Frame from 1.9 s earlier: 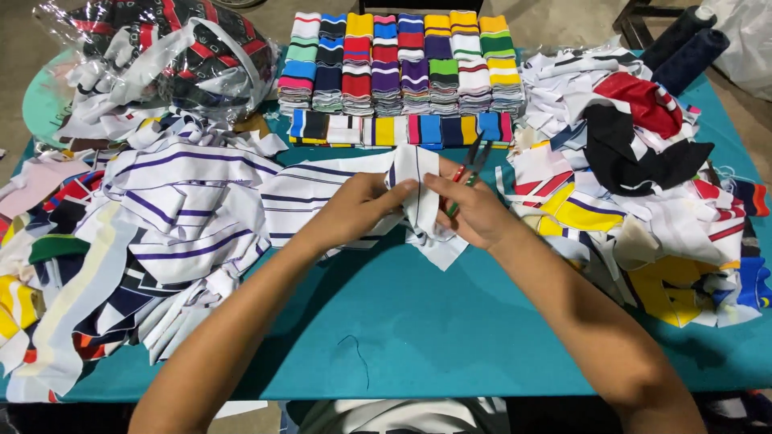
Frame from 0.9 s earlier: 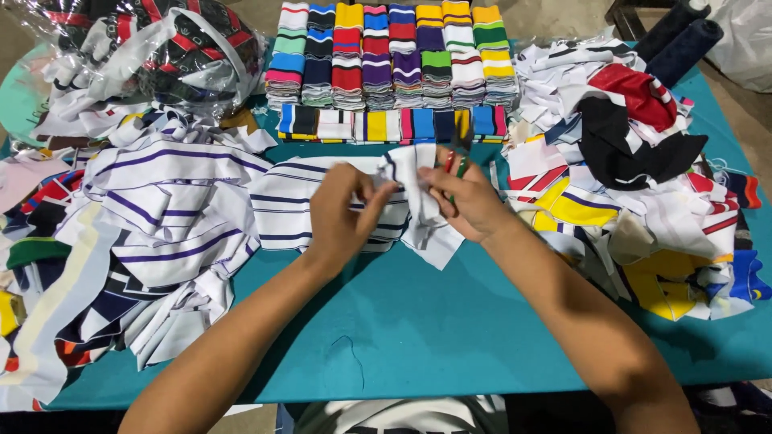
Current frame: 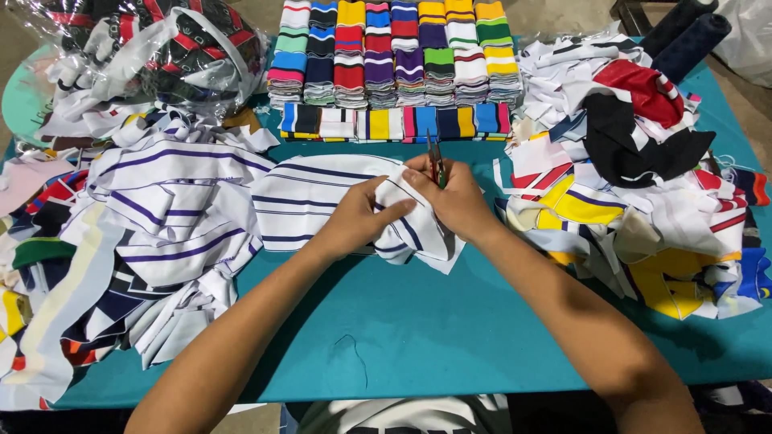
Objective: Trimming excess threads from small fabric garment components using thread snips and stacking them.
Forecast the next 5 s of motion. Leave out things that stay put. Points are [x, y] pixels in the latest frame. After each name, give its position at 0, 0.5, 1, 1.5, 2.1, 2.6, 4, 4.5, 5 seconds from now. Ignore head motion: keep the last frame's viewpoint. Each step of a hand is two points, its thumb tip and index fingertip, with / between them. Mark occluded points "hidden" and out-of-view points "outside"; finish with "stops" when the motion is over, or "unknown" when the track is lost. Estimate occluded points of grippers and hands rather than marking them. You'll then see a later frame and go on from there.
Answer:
red and green thread snips: [437, 166] [458, 145] [521, 130] [441, 168] [463, 154] [468, 149] [451, 171] stops
white fabric piece with navy stripes: [380, 207] [382, 210] [378, 184] [394, 237] [390, 236] [396, 238] [405, 228] stops
left hand: [413, 208]/[412, 200] [388, 210]/[373, 198] [346, 127]/[357, 132] [422, 201]/[418, 188] [412, 198]/[438, 146] [411, 207]/[432, 194] [422, 195]/[448, 159] [418, 205]/[446, 163] [416, 212]/[448, 167]
right hand: [404, 168]/[404, 164] [440, 166]/[434, 169] [503, 164]/[490, 169] [415, 186]/[418, 191] [431, 171]/[434, 173] [437, 165]/[435, 167] [469, 133]/[477, 178] [466, 134]/[481, 182] [466, 136]/[479, 185]

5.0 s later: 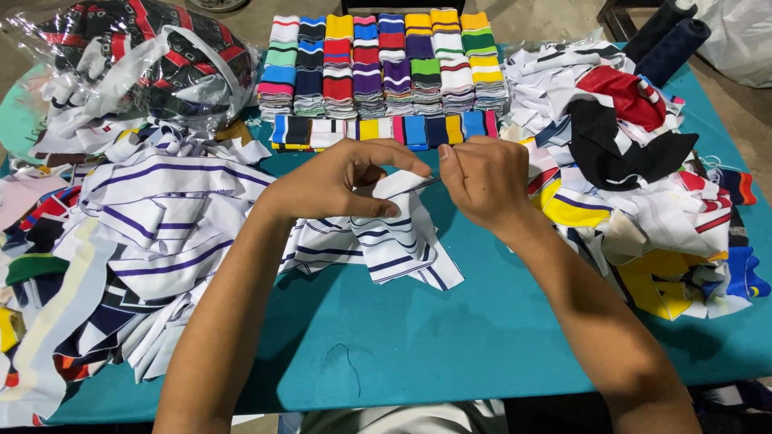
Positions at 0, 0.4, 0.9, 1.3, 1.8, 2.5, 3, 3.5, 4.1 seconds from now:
red and green thread snips: [434, 180] [432, 183] hidden hidden hidden hidden hidden [467, 130] [477, 119]
white fabric piece with navy stripes: [386, 235] [387, 236] [388, 237] [388, 237] [388, 237] [388, 238] [385, 232] [387, 229] [376, 223]
left hand: [399, 215]/[429, 170] [399, 218]/[430, 172] [398, 219]/[430, 171] [397, 219]/[429, 169] [398, 220]/[429, 172] [398, 219]/[430, 170] [387, 205]/[421, 153] [393, 201]/[420, 159] [382, 186]/[400, 164]
right hand: [447, 140]/[463, 188] [444, 142]/[461, 190] [440, 146]/[455, 191] [439, 146]/[456, 190] [442, 144]/[460, 190] [439, 145]/[457, 190] [466, 134]/[456, 167] [438, 139]/[441, 155] [450, 126]/[450, 146]

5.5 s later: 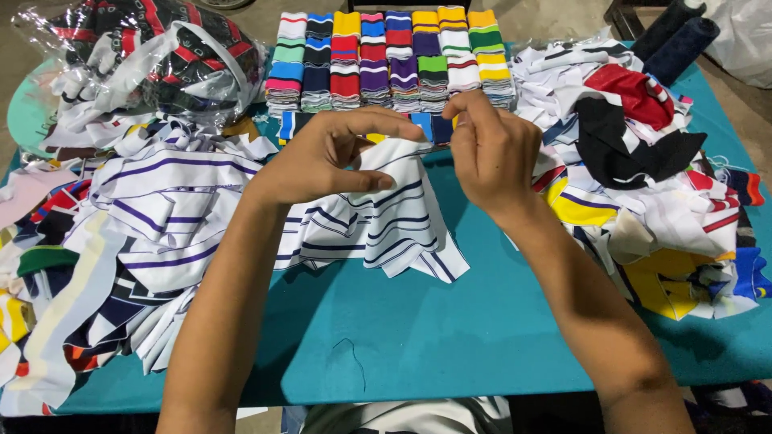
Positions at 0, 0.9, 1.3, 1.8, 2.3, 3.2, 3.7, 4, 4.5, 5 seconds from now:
right hand: [467, 120]/[451, 117] [468, 114]/[451, 122] [463, 117]/[449, 126] [465, 118]/[452, 128] [461, 120]/[448, 129] [458, 117]/[444, 128] [459, 117]/[445, 129] [460, 118]/[447, 127] [455, 119]/[442, 130] [451, 119]/[437, 129]

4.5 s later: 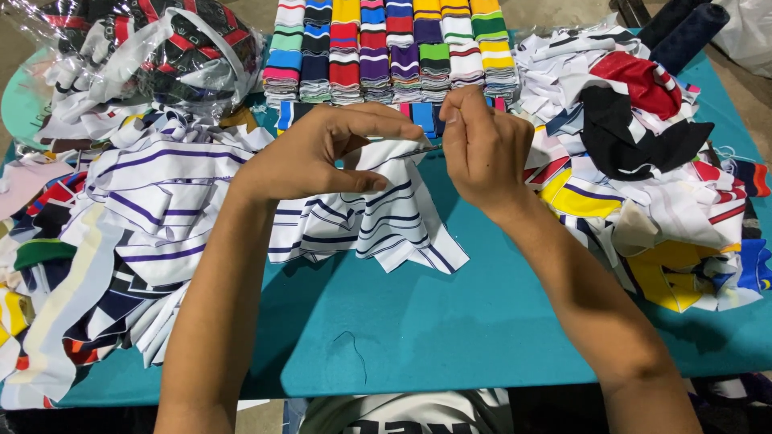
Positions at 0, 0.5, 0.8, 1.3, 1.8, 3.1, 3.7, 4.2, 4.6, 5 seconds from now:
red and green thread snips: [432, 148] [432, 149] [436, 142] [430, 149] [432, 149] [429, 149] [428, 149] [484, 97] [473, 129] [619, 53]
white fabric piece with navy stripes: [382, 212] [382, 213] [383, 211] [383, 213] [384, 212] [382, 214] [382, 214] [381, 213] [386, 207] [404, 171]
left hand: [389, 185]/[420, 131] [387, 185]/[417, 132] [386, 183]/[415, 126] [390, 189]/[421, 131] [391, 185]/[423, 128] [388, 189]/[419, 129] [387, 188]/[420, 132] [389, 184]/[418, 137] [390, 186]/[416, 125] [306, 164]/[281, 175]
right hand: [458, 109]/[444, 120] [454, 109]/[440, 119] [462, 102]/[449, 115] [445, 108]/[435, 119] [449, 108]/[440, 124] [444, 109]/[440, 118] [441, 109]/[440, 118] [478, 107]/[449, 116] [441, 160]/[435, 158] [584, 77]/[574, 82]

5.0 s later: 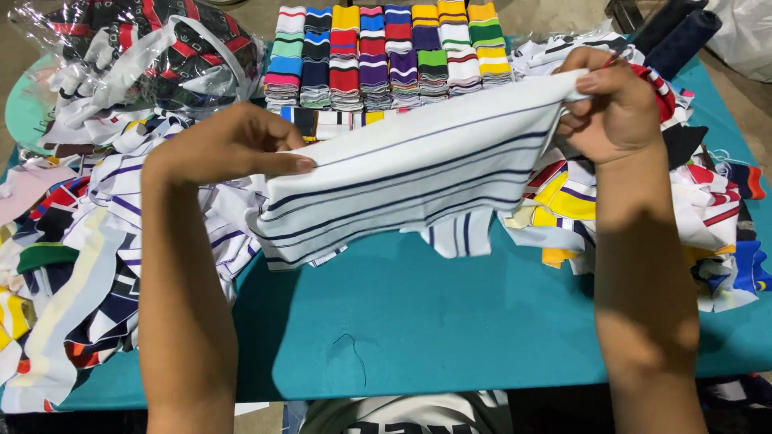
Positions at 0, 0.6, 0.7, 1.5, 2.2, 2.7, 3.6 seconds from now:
red and green thread snips: [613, 60] [701, 34] [716, 38] [532, 118] [453, 120] [436, 129] [424, 144]
white fabric piece with navy stripes: [404, 175] [463, 147] [471, 139] [399, 205] [375, 149] [349, 267] [381, 240]
left hand: [307, 169]/[283, 180] [330, 200]/[325, 202] [335, 183]/[322, 193] [277, 79]/[282, 90] [387, 90]/[373, 138] [400, 176]/[386, 207] [398, 149]/[387, 175]
right hand: [579, 83]/[569, 88] [659, 35]/[663, 52] [679, 37]/[676, 61] [507, 145]/[499, 145] [408, 144]/[430, 146] [407, 156]/[415, 155] [401, 162]/[399, 173]

